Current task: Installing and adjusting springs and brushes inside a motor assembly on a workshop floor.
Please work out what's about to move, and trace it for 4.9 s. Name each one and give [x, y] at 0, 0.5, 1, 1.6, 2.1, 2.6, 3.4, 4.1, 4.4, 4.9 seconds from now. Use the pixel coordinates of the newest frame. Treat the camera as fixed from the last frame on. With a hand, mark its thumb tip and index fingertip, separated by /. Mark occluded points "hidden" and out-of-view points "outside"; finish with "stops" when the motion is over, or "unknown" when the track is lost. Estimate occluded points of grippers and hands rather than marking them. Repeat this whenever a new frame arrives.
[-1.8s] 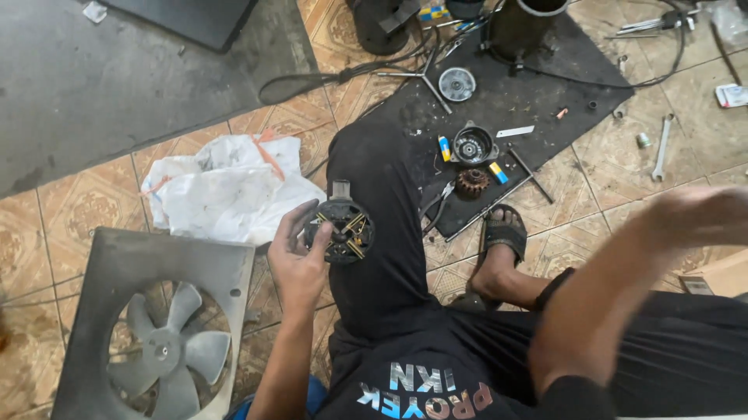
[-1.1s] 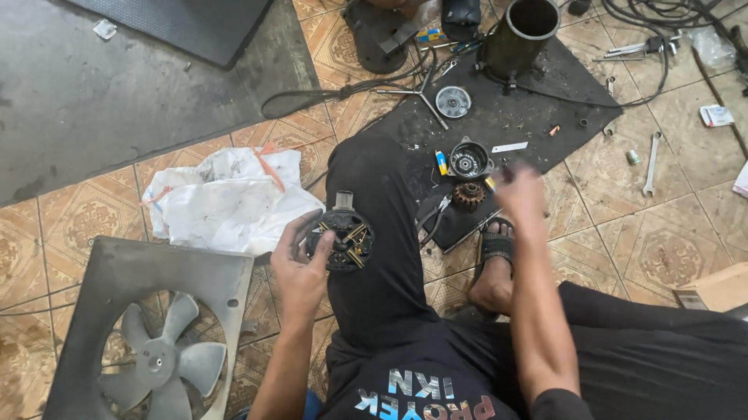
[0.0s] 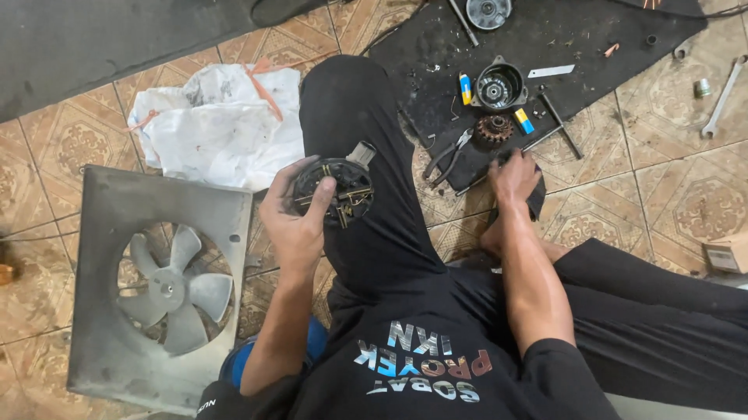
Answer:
round black motor brush holder: [335, 192] [333, 189] [321, 177] [324, 160] [339, 175] [351, 171] [364, 168] [364, 172] [361, 173] [358, 175]
short piece of copper wire: hidden hidden hidden hidden hidden [411, 147] [409, 164] [411, 172] [409, 169] [422, 163]
left hand: [338, 181]/[318, 162] [334, 179]/[318, 157] [339, 186]/[301, 147] [332, 170]/[293, 115] [376, 199]/[327, 127] [388, 228]/[350, 132] [351, 232]/[368, 143] [350, 228]/[366, 147] [351, 228]/[368, 147] [386, 207]/[362, 142]
right hand: [497, 164]/[511, 157] [506, 155]/[509, 153] [492, 143]/[497, 135] [437, 141]/[441, 130] [432, 95]/[438, 88] [422, 153]/[424, 130] [410, 158]/[413, 146] [406, 161]/[408, 150] [406, 160]/[408, 150] [426, 155]/[423, 146]

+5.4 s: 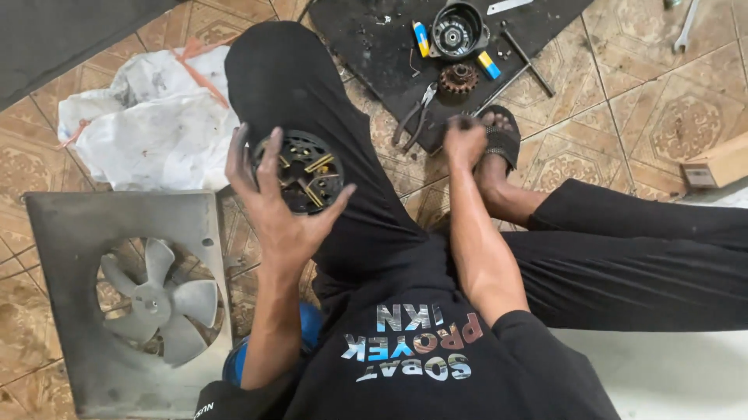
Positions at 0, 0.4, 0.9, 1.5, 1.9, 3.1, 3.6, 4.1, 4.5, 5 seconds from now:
round black motor brush holder: [302, 173] [288, 169] [282, 168] [287, 173] [282, 181] [277, 193] [279, 192] [279, 196] [275, 201] [275, 202]
black-handled cutting pliers: [418, 112] [418, 112] [421, 109] [419, 148] [374, 200] [345, 221] [331, 226] [318, 236] [300, 249] [301, 249]
left hand: [355, 190]/[281, 132] [343, 186]/[274, 130] [343, 180]/[270, 130] [336, 183]/[275, 134] [334, 190]/[269, 142] [339, 205]/[276, 159] [342, 206]/[278, 157] [335, 208]/[277, 162] [327, 216]/[275, 168] [324, 221]/[276, 168]
right hand: [453, 122]/[459, 123] [427, 113]/[445, 115] [416, 118]/[416, 133] [453, 193]/[421, 180] [384, 238]/[391, 253] [365, 243]/[379, 258] [362, 240]/[373, 252] [363, 245]/[379, 262] [367, 253]/[389, 277] [365, 250]/[382, 266]

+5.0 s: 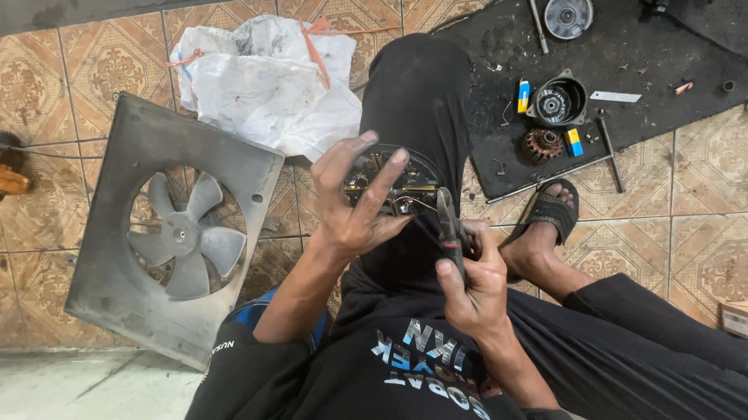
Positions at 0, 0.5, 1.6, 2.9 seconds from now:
round black motor brush holder: [390, 183] [392, 179] [402, 149] [409, 147]
black-handled cutting pliers: [450, 229] [446, 228] [490, 156] [498, 169]
left hand: [423, 217]/[409, 154] [431, 211]/[411, 149] [442, 174]/[418, 112] [448, 173]/[426, 110]
right hand: [440, 260]/[443, 282] [436, 251]/[440, 269] [467, 171]/[484, 175] [496, 162]/[513, 153]

